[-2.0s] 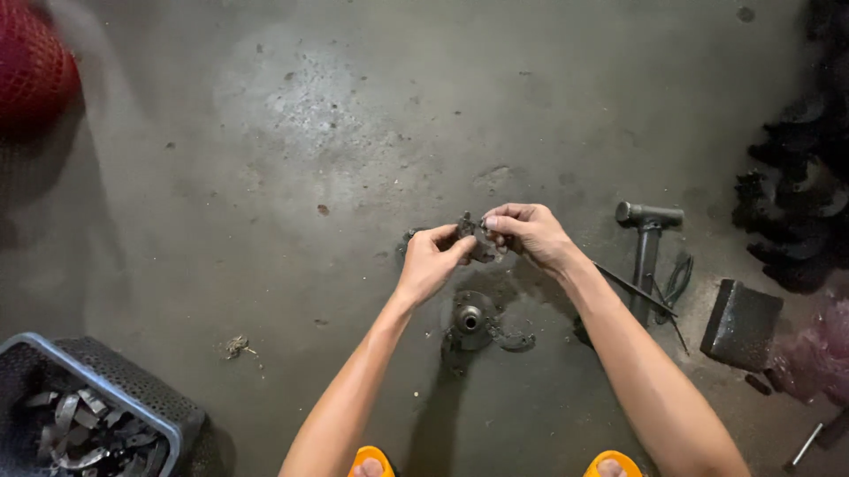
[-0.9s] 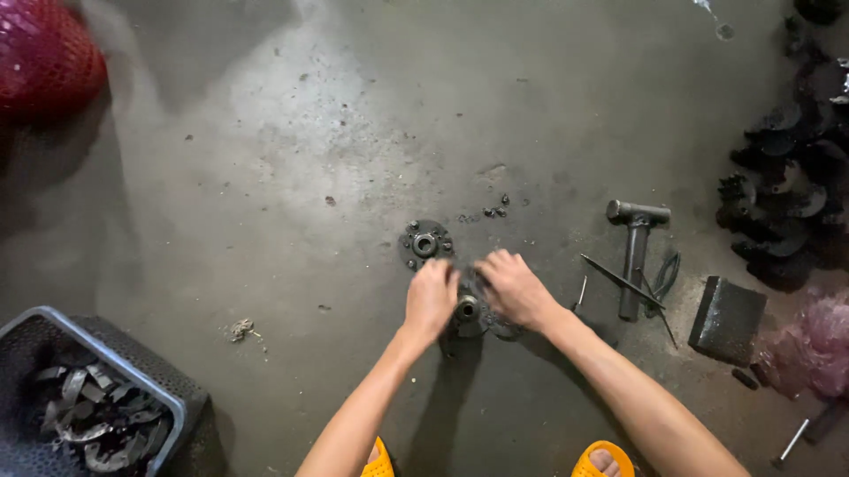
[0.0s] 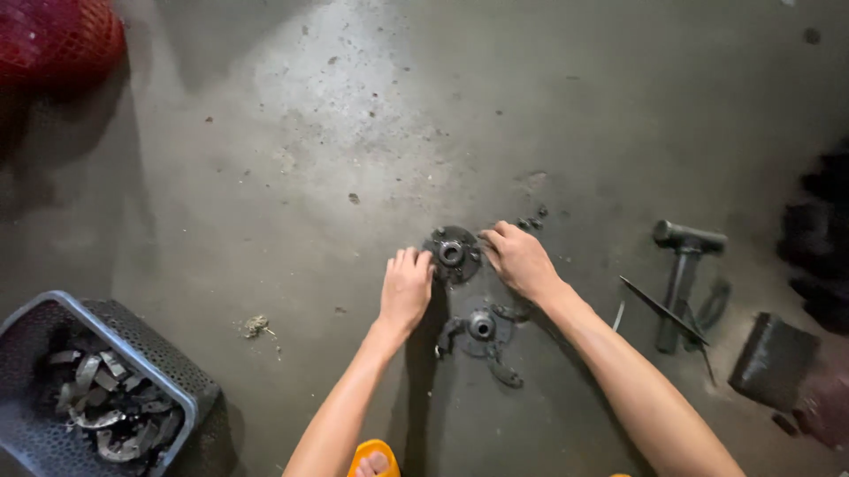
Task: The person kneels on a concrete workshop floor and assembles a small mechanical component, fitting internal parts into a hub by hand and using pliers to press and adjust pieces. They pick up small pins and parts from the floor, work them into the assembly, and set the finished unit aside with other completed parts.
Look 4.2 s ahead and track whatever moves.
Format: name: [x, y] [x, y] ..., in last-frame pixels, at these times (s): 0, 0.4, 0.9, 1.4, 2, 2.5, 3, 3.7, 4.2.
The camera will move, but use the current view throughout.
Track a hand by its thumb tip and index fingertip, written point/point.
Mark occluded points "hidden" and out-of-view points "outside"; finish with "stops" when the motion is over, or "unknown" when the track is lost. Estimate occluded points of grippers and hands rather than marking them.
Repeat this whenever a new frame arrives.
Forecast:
left hand: [433, 270]/[430, 259] [439, 271]/[443, 254] [429, 260]/[430, 253] [472, 322]/[472, 312] [428, 261]/[425, 245] [427, 262]/[431, 255] [465, 317]/[470, 312] [434, 291]/[435, 277] [450, 296]/[448, 282]
right hand: [485, 252]/[481, 235] [465, 243]/[471, 234] [495, 319]/[498, 304] [509, 350]/[507, 337] [502, 345]/[499, 331] [472, 271]/[479, 263] [491, 268]/[495, 255] [469, 283]/[464, 274] [501, 311]/[510, 305]

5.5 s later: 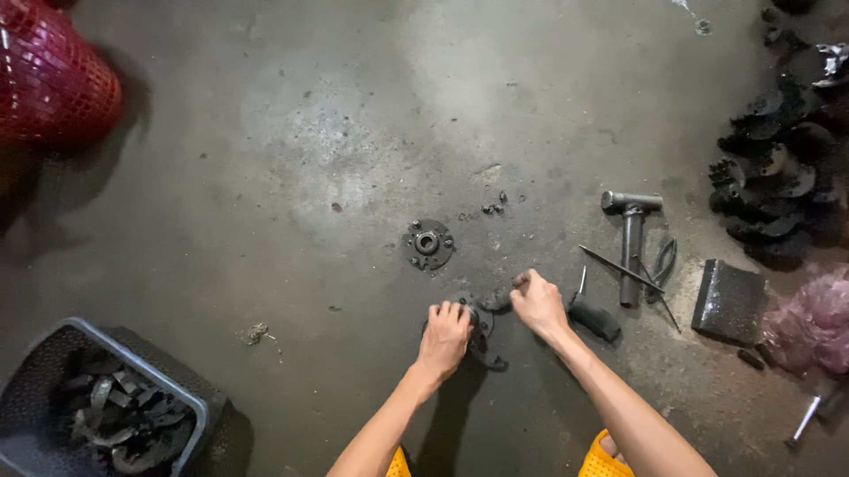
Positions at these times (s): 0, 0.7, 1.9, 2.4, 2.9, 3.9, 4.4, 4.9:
clutch hub assembly with hinged shoes: [468, 322] [467, 309] [469, 310] [467, 306] [472, 307] [510, 295] [487, 297] [508, 288]
left hand: [469, 329]/[466, 314] [474, 318]/[452, 288] [449, 322]/[474, 281] [468, 340]/[453, 278] [466, 343]/[468, 280] [523, 343]/[513, 261] [472, 271]/[492, 279] [504, 346]/[483, 251]
right hand: [519, 292]/[521, 284] [489, 327]/[495, 307] [477, 361]/[494, 329] [493, 362]/[502, 336] [498, 314]/[498, 299] [513, 331]/[517, 268] [495, 350]/[498, 258] [507, 333]/[510, 251]

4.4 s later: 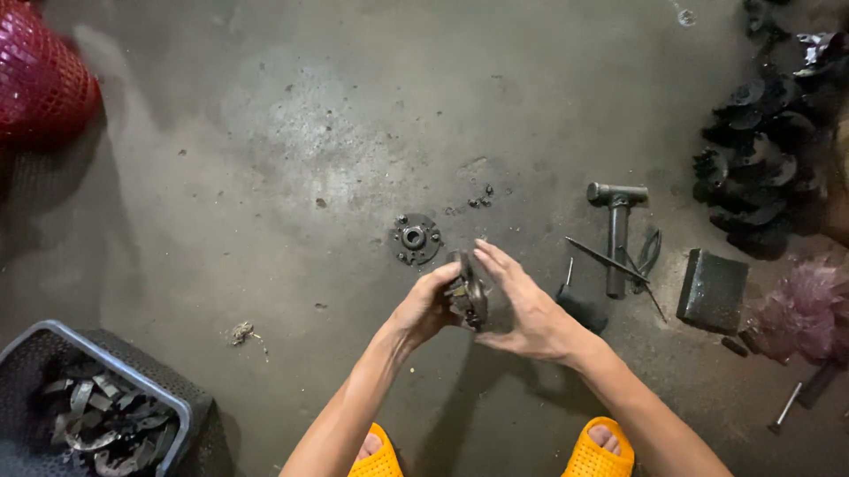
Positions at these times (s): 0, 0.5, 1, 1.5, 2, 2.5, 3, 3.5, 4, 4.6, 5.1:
clutch hub assembly with hinged shoes: [468, 291] [490, 282] [474, 280] [473, 289] [471, 292] [464, 298] [458, 291] stops
left hand: [453, 266]/[474, 273] [487, 340]/[464, 245] [489, 311]/[465, 243] [448, 256]/[485, 286] [489, 329]/[466, 260] [450, 318]/[465, 263] [455, 304]/[431, 264] [461, 317]/[428, 272] stops
right hand: [478, 344]/[478, 252] [489, 327]/[491, 244] [490, 306]/[484, 246] [477, 331]/[474, 241] [480, 317]/[475, 265] [520, 206]/[522, 200] [509, 199]/[515, 197] [451, 265]/[451, 258] [448, 274]/[447, 266] [471, 190]/[477, 184] [488, 252]/[489, 246]

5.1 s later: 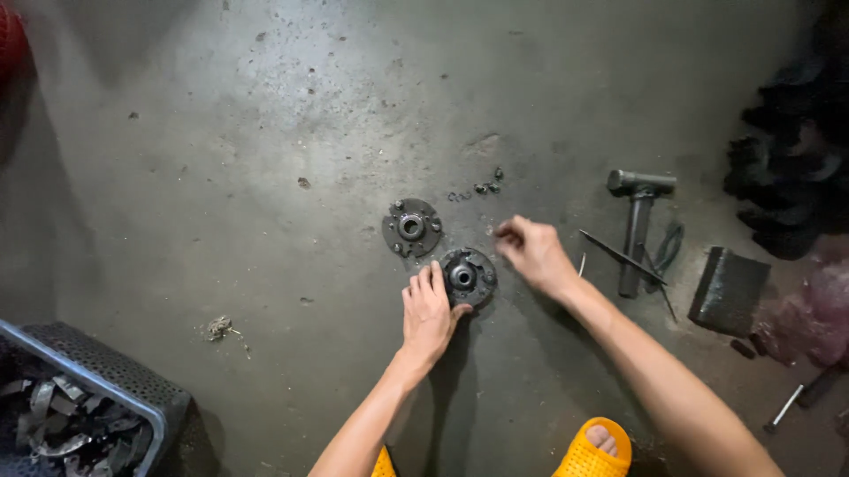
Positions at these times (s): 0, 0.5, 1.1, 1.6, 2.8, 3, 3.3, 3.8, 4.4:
metal pliers: [665, 253] [665, 253] [665, 253] [665, 253] [665, 253] [665, 253] [665, 253] [679, 254] [744, 221]
left hand: [470, 311]/[434, 262] [467, 310]/[432, 265] [467, 312]/[434, 265] [469, 312]/[434, 265] [436, 243]/[426, 225] [451, 198]/[453, 191] [449, 194]/[459, 189] [463, 202]/[464, 190] [477, 240]/[474, 236]
right hand: [500, 243]/[500, 235] [489, 282]/[495, 269] [496, 192]/[496, 182] [487, 189]/[489, 181] [465, 311]/[455, 302] [464, 313]/[459, 300] [538, 284]/[535, 274] [672, 259]/[700, 265] [787, 198]/[774, 201]

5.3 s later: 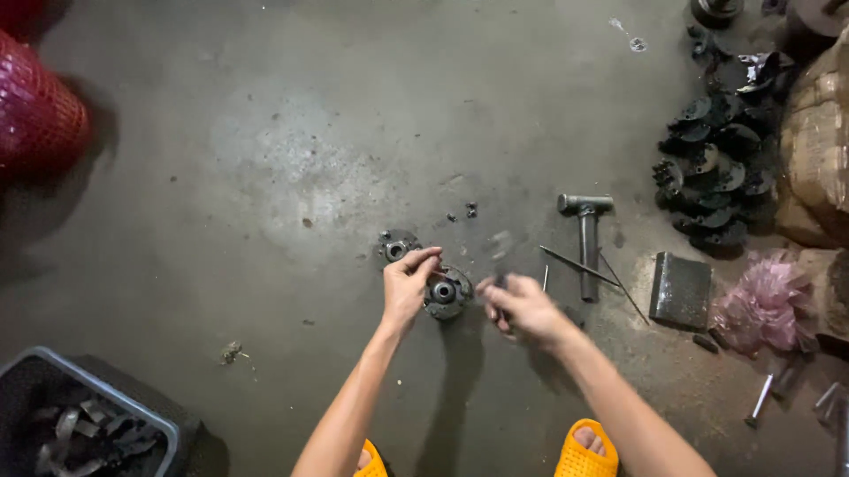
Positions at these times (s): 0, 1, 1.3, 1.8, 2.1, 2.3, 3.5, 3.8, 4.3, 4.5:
metal pliers: [501, 272] [466, 277] [466, 279] [483, 269] [483, 268] [480, 273] [506, 282] [510, 283] [497, 285] [480, 286]
left hand: [436, 260]/[440, 252] [451, 274]/[446, 264] [454, 274]/[448, 265] [453, 273]/[456, 275] [461, 281]/[466, 284] [465, 286]/[468, 277] [426, 310]/[435, 299] [430, 310]/[429, 309] [442, 295]/[440, 296] [446, 294]/[446, 299]
right hand: [489, 289]/[484, 292] [463, 291]/[474, 306] [468, 288]/[474, 300] [475, 281]/[469, 288] [476, 283]/[472, 290] [479, 286]/[478, 292] [495, 292]/[499, 302] [499, 294]/[501, 303] [488, 298]/[491, 308] [472, 300]/[470, 308]

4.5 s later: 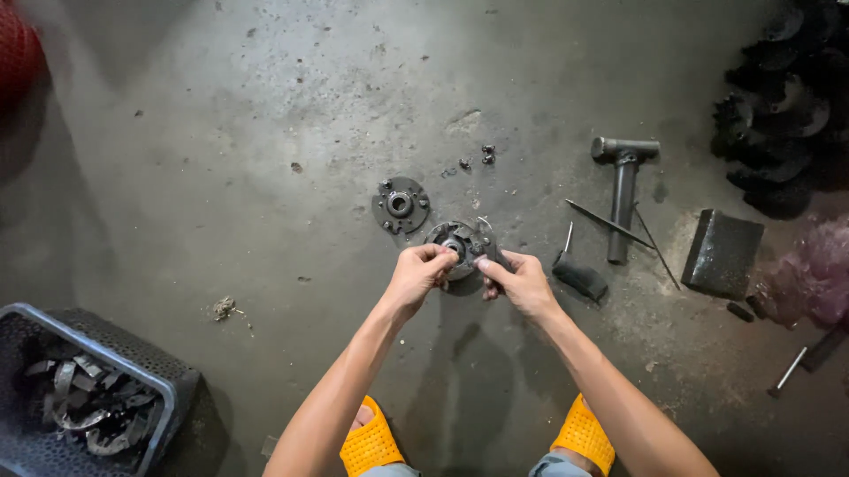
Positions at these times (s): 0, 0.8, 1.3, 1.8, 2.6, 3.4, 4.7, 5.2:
metal pliers: [492, 246] [485, 229] [505, 241] [490, 262] [474, 258] [469, 249] [469, 244] [465, 242]
left hand: [454, 255]/[453, 260] [424, 246]/[420, 246] [433, 229]/[430, 229] [439, 229]/[436, 229] [442, 231]/[441, 231] [440, 234]/[440, 235] [444, 245]/[441, 233] [441, 244]/[435, 226]
right hand: [484, 263]/[481, 271] [479, 241]/[485, 239] [506, 258]/[508, 267] [492, 262]/[486, 261] [470, 244]/[469, 257] [463, 238]/[469, 253] [465, 240]/[473, 251] [461, 236]/[479, 250]

